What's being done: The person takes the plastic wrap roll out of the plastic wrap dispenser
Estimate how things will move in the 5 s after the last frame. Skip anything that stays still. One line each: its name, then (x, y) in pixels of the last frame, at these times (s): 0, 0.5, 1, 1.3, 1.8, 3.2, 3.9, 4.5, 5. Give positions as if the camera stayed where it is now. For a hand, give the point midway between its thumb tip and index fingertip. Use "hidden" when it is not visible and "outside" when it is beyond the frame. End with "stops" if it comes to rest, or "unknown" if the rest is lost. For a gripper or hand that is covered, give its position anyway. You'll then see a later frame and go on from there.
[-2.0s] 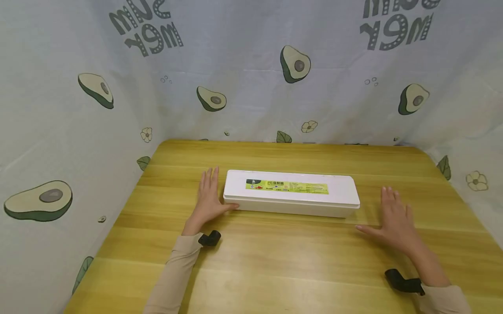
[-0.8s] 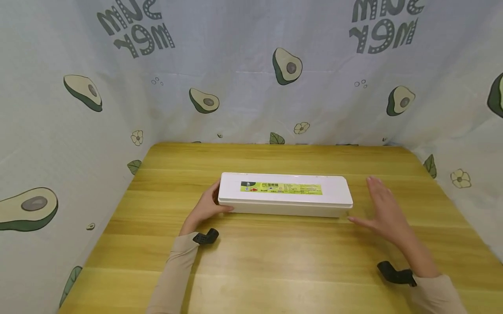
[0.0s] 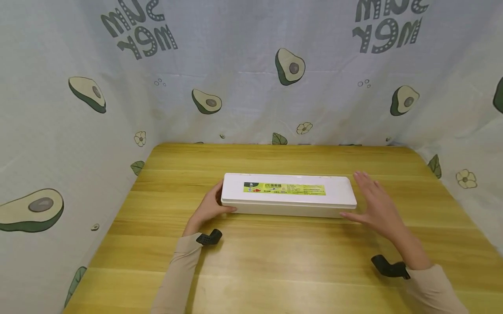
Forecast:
right hand: (357, 195) (348, 192) (340, 189) (334, 188) (324, 187) (303, 188) (294, 189) (285, 190) (281, 192)

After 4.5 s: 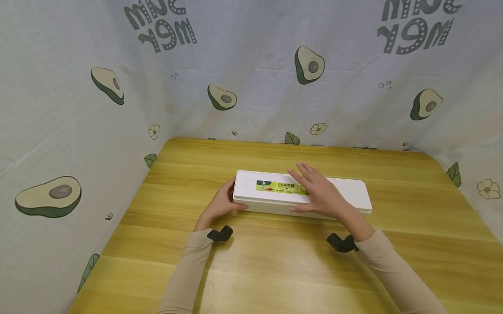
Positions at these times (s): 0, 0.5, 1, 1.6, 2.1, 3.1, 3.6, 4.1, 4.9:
white dispenser lid with green label: (301, 190) (302, 190) (302, 190) (303, 186) (306, 186) (327, 189) (335, 191) (344, 194) (354, 198)
right hand: (299, 191) (295, 193) (293, 193) (294, 189) (297, 190) (317, 191) (324, 191) (332, 193) (342, 196)

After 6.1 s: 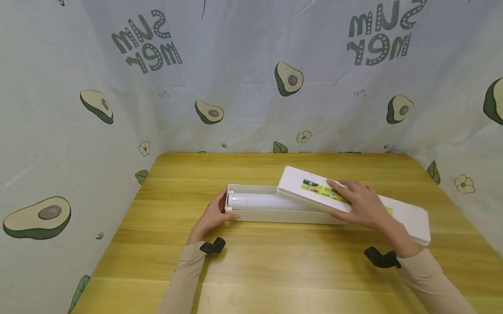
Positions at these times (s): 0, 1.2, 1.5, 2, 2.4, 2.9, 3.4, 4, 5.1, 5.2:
white dispenser lid with green label: (351, 201) (364, 202) (369, 202) (376, 203) (382, 203) (390, 204) (396, 206) (409, 211) (425, 218) (426, 218)
right hand: (339, 198) (352, 197) (356, 197) (362, 196) (370, 195) (376, 197) (383, 197) (394, 200) (412, 201) (413, 201)

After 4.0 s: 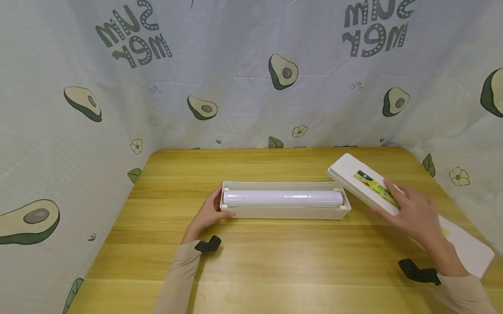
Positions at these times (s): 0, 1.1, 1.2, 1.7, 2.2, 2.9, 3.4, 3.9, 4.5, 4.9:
white dispenser lid with green label: (405, 206) (421, 212) (422, 212) (427, 213) (431, 213) (441, 218) (449, 221) (455, 223) (461, 226) (463, 226)
right hand: (390, 195) (408, 195) (409, 195) (415, 196) (420, 197) (434, 202) (443, 205) (451, 207) (459, 213) (462, 213)

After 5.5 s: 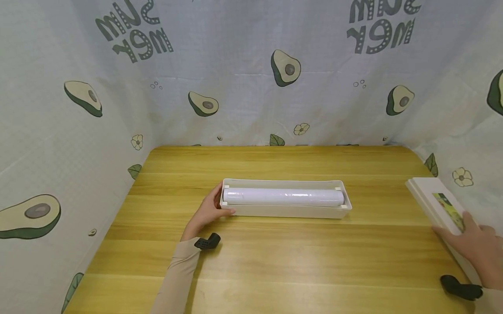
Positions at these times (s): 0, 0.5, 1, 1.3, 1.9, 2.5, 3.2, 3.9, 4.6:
right hand: (469, 220) (468, 220) (467, 215) (465, 210) (458, 205) (448, 200) (434, 195) (420, 192) (409, 192)

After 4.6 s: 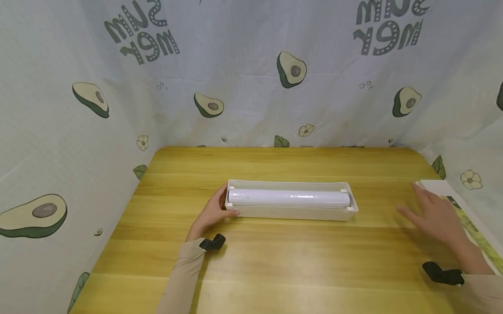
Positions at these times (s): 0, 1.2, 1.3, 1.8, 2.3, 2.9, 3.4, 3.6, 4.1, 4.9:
right hand: (417, 194) (403, 190) (401, 190) (395, 188) (391, 187) (381, 187) (374, 185) (371, 185) (366, 182) (352, 181)

